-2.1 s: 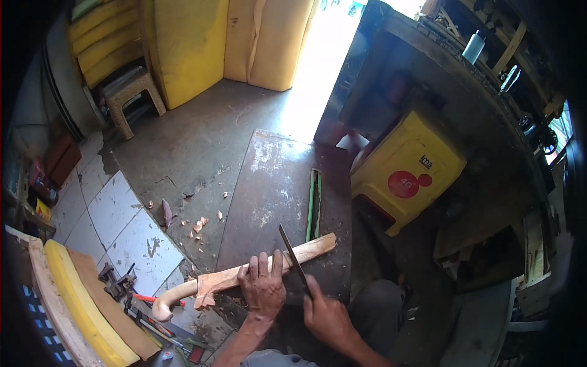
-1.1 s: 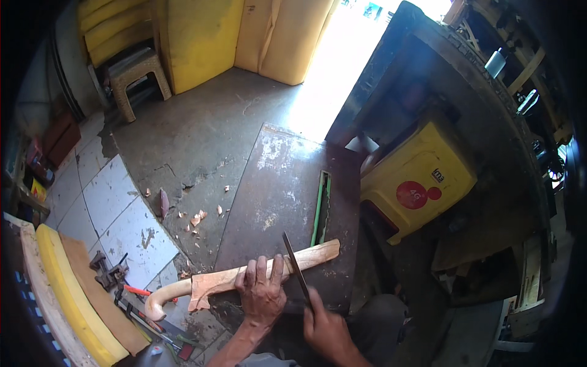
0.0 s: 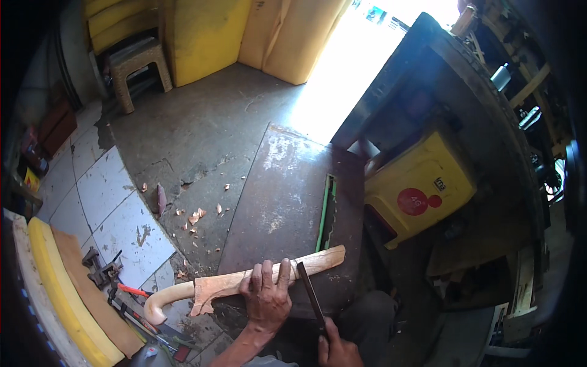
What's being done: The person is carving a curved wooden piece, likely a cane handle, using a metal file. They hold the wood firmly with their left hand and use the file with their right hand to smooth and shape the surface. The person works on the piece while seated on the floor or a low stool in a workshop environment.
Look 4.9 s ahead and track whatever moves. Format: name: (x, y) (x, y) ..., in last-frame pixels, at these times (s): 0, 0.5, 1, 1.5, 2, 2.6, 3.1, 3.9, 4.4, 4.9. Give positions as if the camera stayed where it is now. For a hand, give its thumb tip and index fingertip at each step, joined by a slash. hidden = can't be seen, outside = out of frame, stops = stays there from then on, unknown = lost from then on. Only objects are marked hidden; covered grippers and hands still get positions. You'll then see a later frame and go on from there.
carved wooden piece with curved handle: (236, 284) (231, 282) (231, 281) (233, 285) (231, 286) (235, 287) (213, 289) (213, 289) (211, 287) (210, 283)
flat metal file: (312, 296) (298, 271) (293, 256) (306, 292) (303, 282) (318, 269) (328, 273) (300, 285) (291, 287) (287, 275)
left hand: (280, 285)/(280, 262) (281, 283)/(278, 261) (278, 282)/(277, 261) (281, 287)/(280, 266) (280, 291)/(283, 268) (288, 293)/(289, 272) (266, 293)/(265, 273) (276, 283)/(265, 267) (275, 280)/(266, 266) (269, 267)/(266, 266)
right hand: (312, 326)/(318, 301) (306, 316)/(312, 290) (301, 314)/(312, 287) (309, 330)/(317, 304) (312, 327)/(319, 303) (315, 319)/(328, 297) (326, 321)/(334, 301) (313, 332)/(315, 312) (303, 332)/(308, 313) (295, 322)/(303, 303)

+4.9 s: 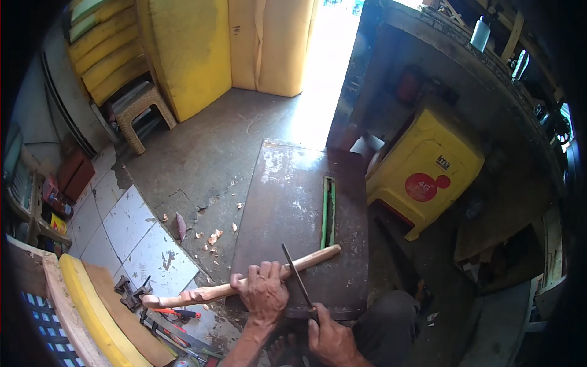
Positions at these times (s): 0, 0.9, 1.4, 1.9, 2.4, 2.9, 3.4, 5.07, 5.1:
carved wooden piece with curved handle: (227, 290) (234, 287) (233, 287) (238, 287) (224, 294) (216, 294) (219, 299) stops
flat metal file: (298, 277) (302, 275) (290, 256) (295, 253) (295, 255) (291, 295) (259, 243) (279, 272) (285, 281)
left hand: (280, 272)/(278, 271) (286, 259)/(279, 266) (285, 260)/(278, 269) (292, 267)/(284, 275) (281, 287)/(270, 269) (269, 283)/(257, 264) (272, 288)/(259, 271) (264, 284)/(256, 267) (267, 284)/(257, 267)
right hand: (309, 323)/(316, 304) (310, 315)/(318, 298) (303, 308)/(312, 288) (303, 309)/(312, 296) (305, 300)/(312, 286) (310, 336)/(312, 320) (278, 288)/(286, 279) (295, 318)/(304, 305) (300, 324)/(308, 312)

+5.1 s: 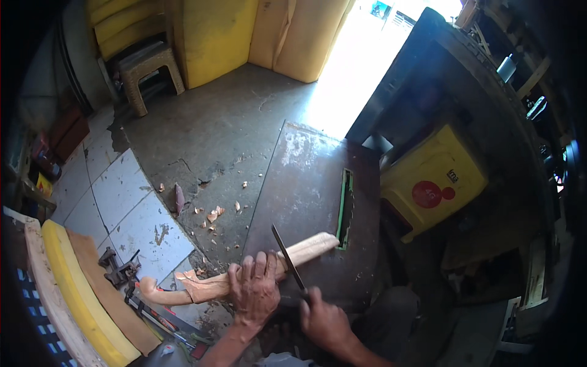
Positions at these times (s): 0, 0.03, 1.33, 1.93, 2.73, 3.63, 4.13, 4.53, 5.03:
carved wooden piece with curved handle: (225, 284) (225, 284) (233, 276) (232, 270) (230, 270) (234, 265) stops
flat metal file: (289, 261) (295, 271) (310, 272) (308, 262) (351, 241) (313, 273) (320, 269) (315, 270) (311, 241)
left hand: (275, 272)/(269, 253) (278, 272)/(271, 254) (293, 258)/(281, 258) (292, 257)/(281, 258) (292, 253)/(278, 252) (284, 255)/(279, 236) (289, 254)/(282, 240) (286, 257)/(283, 239) (293, 254)/(284, 233)
right hand: (301, 310)/(310, 297) (306, 316)/(314, 305) (318, 313)/(325, 302) (315, 303)/(322, 291) (350, 295)/(358, 280) (328, 317)/(331, 291) (338, 312)/(340, 286) (331, 310)/(332, 285) (322, 285)/(327, 256)

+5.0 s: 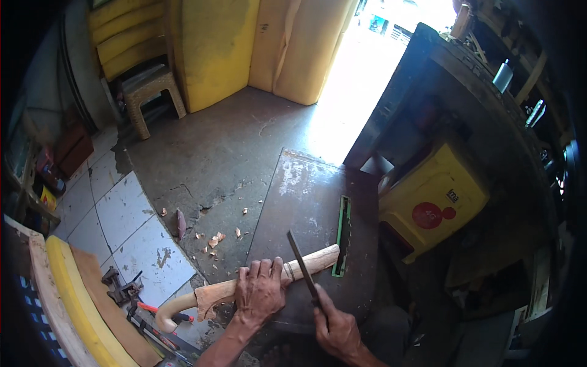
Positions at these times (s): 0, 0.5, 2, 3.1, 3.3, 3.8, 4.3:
flat metal file: (305, 269) (307, 297) (299, 280) (300, 282) (299, 249) (309, 301) (306, 260)
left hand: (289, 280)/(280, 261) (286, 283)/(277, 258) (287, 292)/(282, 269) (289, 289)/(280, 269) (292, 283)/(280, 267) (290, 282)/(279, 267) (292, 280)/(281, 274)
right hand: (317, 311)/(321, 283) (320, 333)/(323, 310) (311, 323)/(313, 297) (309, 323)/(311, 297) (304, 295)/(310, 268) (324, 343)/(327, 320) (313, 307)/(319, 280)

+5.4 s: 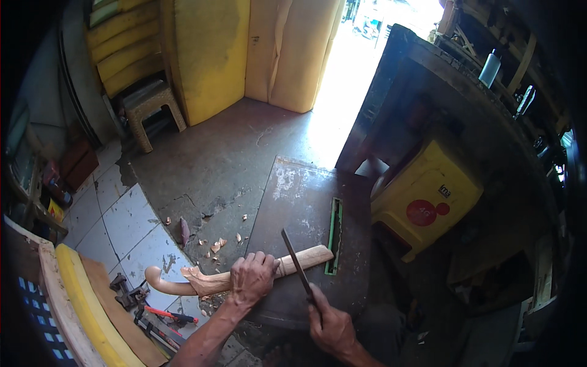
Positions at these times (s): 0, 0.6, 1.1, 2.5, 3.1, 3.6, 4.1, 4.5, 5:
carved wooden piece with curved handle: (227, 282) (227, 288) (228, 287) (226, 282) (230, 281) (229, 293) stops
flat metal file: (298, 266) (298, 291) (298, 284) (300, 295) (286, 256) (302, 297) (294, 264) (305, 302) (283, 254)
left hand: (277, 265)/(269, 268) (276, 267)/(268, 273) (277, 263)/(268, 269) (274, 262)/(266, 269) (282, 274)/(269, 258) (282, 288)/(272, 265) stops
right hand: (310, 310)/(313, 285) (308, 324)/(310, 301) (309, 321)/(312, 297) (313, 335)/(316, 311) (298, 298)/(302, 273) (318, 337)/(319, 314) (305, 304)/(308, 279) (321, 340)/(322, 317) (296, 292)/(298, 269)

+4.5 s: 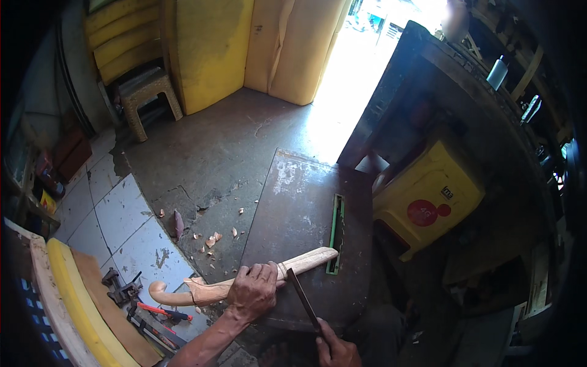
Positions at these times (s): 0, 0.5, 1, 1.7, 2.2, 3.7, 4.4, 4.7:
carved wooden piece with curved handle: (226, 290) (225, 292) (223, 291) (229, 294) (230, 299) (230, 301) (227, 296) (229, 301)
flat metal file: (305, 301) (282, 250) (303, 298) (305, 296) (305, 298) (304, 301) stops
right hand: (321, 340)/(323, 317) (296, 290)/(298, 266) (318, 338)/(322, 315) (320, 333)/(322, 310) (321, 335)/(322, 312) (316, 333)/(316, 310) (324, 336)/(325, 314) (324, 341)/(324, 318)

